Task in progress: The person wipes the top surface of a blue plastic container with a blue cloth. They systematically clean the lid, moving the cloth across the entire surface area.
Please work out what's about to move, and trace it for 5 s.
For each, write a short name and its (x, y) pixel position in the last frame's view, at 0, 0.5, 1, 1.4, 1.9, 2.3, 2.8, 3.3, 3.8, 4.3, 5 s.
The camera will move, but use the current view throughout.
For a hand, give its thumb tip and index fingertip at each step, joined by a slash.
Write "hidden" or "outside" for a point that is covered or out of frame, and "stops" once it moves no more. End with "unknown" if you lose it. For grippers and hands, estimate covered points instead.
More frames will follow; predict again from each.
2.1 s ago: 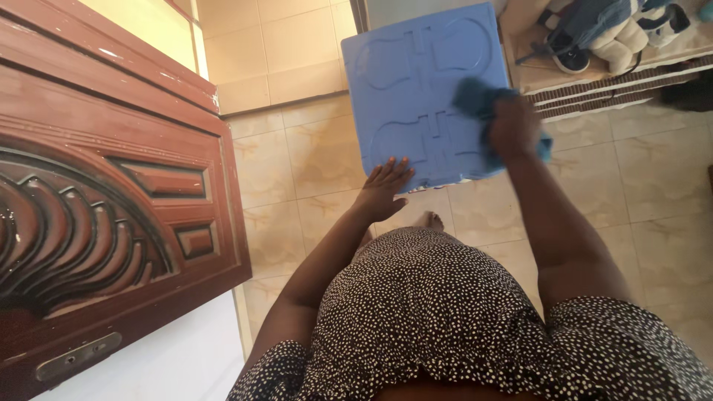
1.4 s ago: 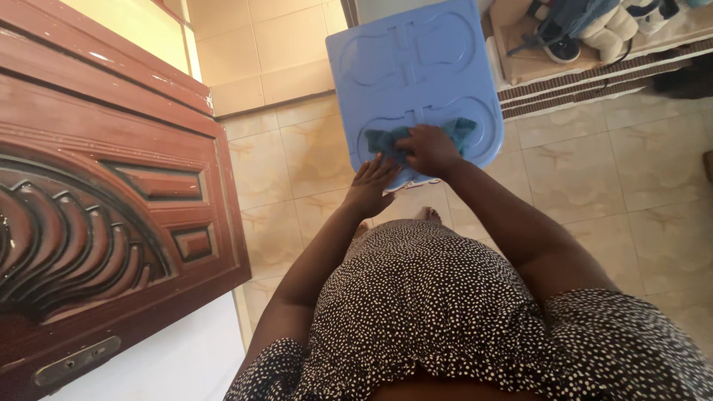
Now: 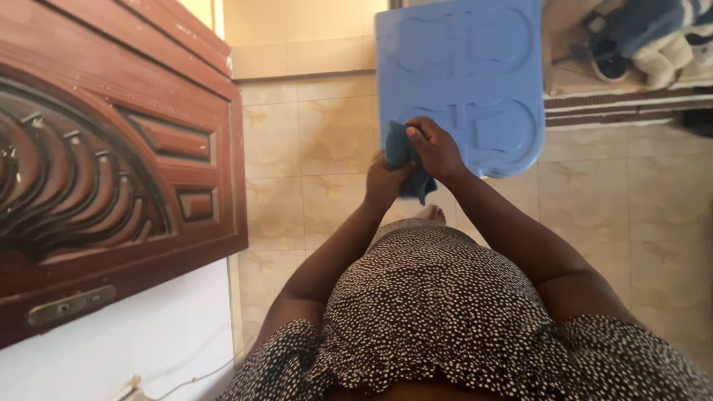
blue cleaning cloth: (405, 158) (384, 141) (385, 71) (399, 142) (372, 94) (369, 39) (361, 23) (348, 6) (356, 7) (432, 11) outside
plastic drawer container with blue top: (459, 89) (459, 89) (459, 89) (459, 89) (459, 89) (459, 89) (459, 89) (446, 29) outside outside outside
left hand: (410, 167)/(403, 156) (396, 148)/(365, 138) (382, 64)/(357, 71) (379, 143)/(365, 143) (364, 88)/(347, 85) (361, 31)/(341, 27) (358, 15)/outside outside (341, 12)/outside (418, 40)/(419, 14) (387, 22)/outside
right hand: (409, 132)/(409, 121) (403, 134)/(411, 104) (404, 139)/(415, 112) (401, 134)/(410, 104) (385, 136)/(400, 106) (369, 130)/(383, 99) (378, 140)/(389, 110) (425, 129)/(438, 115) (477, 91)/(502, 77) (425, 46)/(434, 7) outside

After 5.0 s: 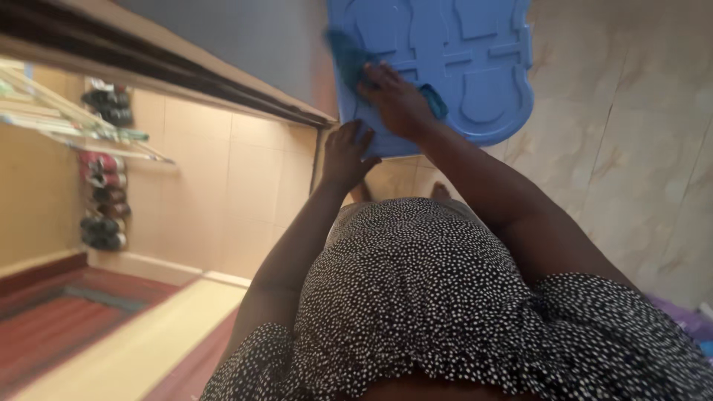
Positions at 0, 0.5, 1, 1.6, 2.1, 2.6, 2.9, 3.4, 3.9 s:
blue cleaning cloth: (365, 69) (454, 22) (335, 69) (361, 116) (364, 124) (331, 109) (329, 112) (335, 120) (330, 117)
plastic drawer container with blue top: (429, 53) (399, 49) (438, 40) (429, 20) (442, 27) (430, 32) (431, 40) (434, 47) (484, 31)
left hand: (378, 161)/(370, 128) (360, 160)/(358, 127) (323, 55)/(304, 38) (362, 119)/(357, 117) (372, 120)/(365, 108) (330, 103)/(330, 96) (328, 105)/(326, 99) (336, 112)/(331, 106) (336, 125)/(330, 115)
right hand: (385, 97)/(368, 83) (452, 53)/(449, 43) (381, 96)/(391, 64) (373, 83)/(392, 47) (509, 64)/(554, 48) (474, 95)/(517, 85) (475, 100)/(517, 89) (481, 91)/(522, 75) (448, 117)/(487, 80)

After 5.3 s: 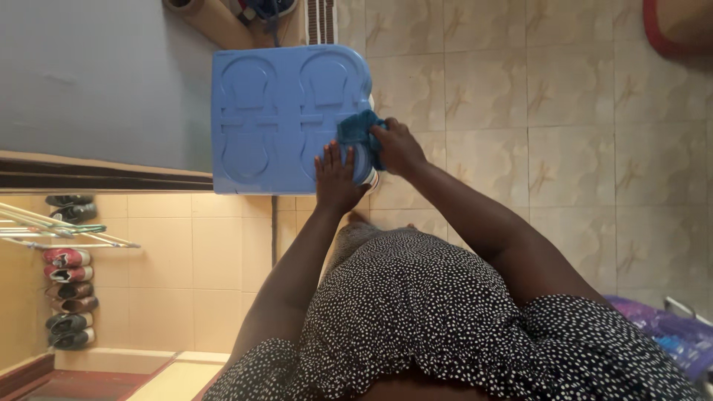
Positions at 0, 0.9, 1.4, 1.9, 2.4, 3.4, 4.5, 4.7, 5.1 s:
blue cleaning cloth: (363, 131) (386, 159) (413, 194) (430, 190) (437, 164) (429, 160) (419, 170) (430, 159) (450, 166)
plastic drawer container with blue top: (290, 119) (290, 119) (290, 119) (290, 119) (290, 119) (286, 214) (342, 202) (343, 202) (334, 206)
left hand: (371, 184)/(348, 147) (393, 221)/(384, 212) (401, 238)/(394, 226) (407, 253)/(404, 235) (413, 259)/(404, 234) (411, 267)/(409, 251) (425, 258)/(411, 244) (423, 259)/(411, 245) (428, 271)/(418, 248)
right hand: (383, 147)/(370, 128) (395, 176)/(383, 165) (418, 212)/(401, 203) (426, 215)/(415, 207) (433, 191)/(428, 182) (440, 175)/(426, 166) (429, 191)/(417, 162) (438, 173)/(436, 145) (440, 179)/(442, 152)

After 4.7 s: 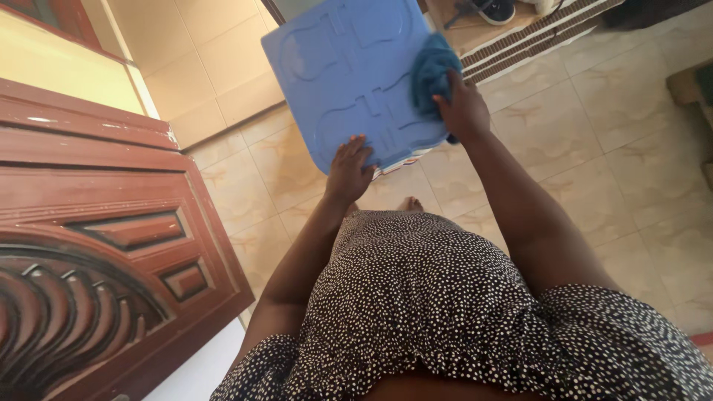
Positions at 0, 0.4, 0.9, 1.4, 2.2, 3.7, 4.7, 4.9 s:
blue cleaning cloth: (433, 78) (447, 98) (372, 76) (372, 76) (372, 76) (372, 76) (398, 123) (426, 70)
plastic drawer container with blue top: (359, 80) (350, 77) (351, 65) (364, 77) (378, 83) stops
left hand: (373, 166)/(370, 148) (370, 177)/(372, 153) (360, 156)/(355, 124) (366, 158)/(358, 127) (417, 186)/(367, 147) (381, 202)/(334, 164) (419, 150)/(378, 103) (431, 132)/(385, 88)
right hand: (435, 99)/(452, 70) (435, 107)/(453, 81) (374, 124)/(393, 87) (377, 137)/(393, 99) (417, 164)/(427, 108) (374, 135)/(385, 81) (411, 137)/(394, 110) (428, 54)/(427, 25)

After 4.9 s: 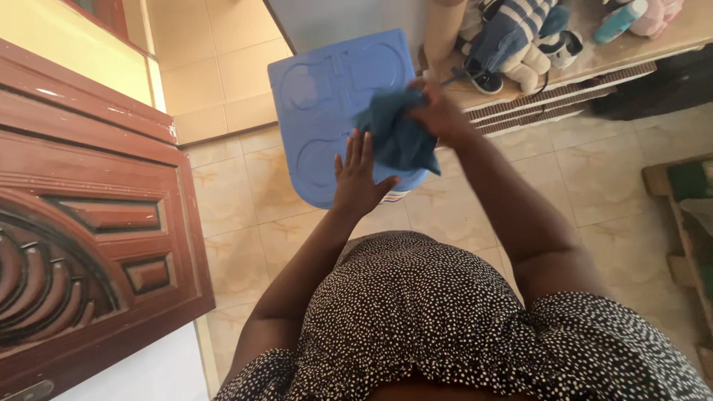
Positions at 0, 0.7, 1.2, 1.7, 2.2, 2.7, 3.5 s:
blue cleaning cloth: (398, 129) (469, 10) stops
left hand: (399, 180)/(365, 134) (398, 182)/(362, 138) (382, 194)/(347, 152) (360, 226)/(323, 183) (362, 222)/(327, 180) (370, 216)/(336, 174) (371, 213)/(338, 170)
right hand: (406, 113)/(410, 88) (470, 17)/(472, 11) (400, 190)/(413, 145) (402, 201)/(425, 159) (401, 200)/(425, 159) (409, 192)/(431, 151) (409, 188)/(432, 147)

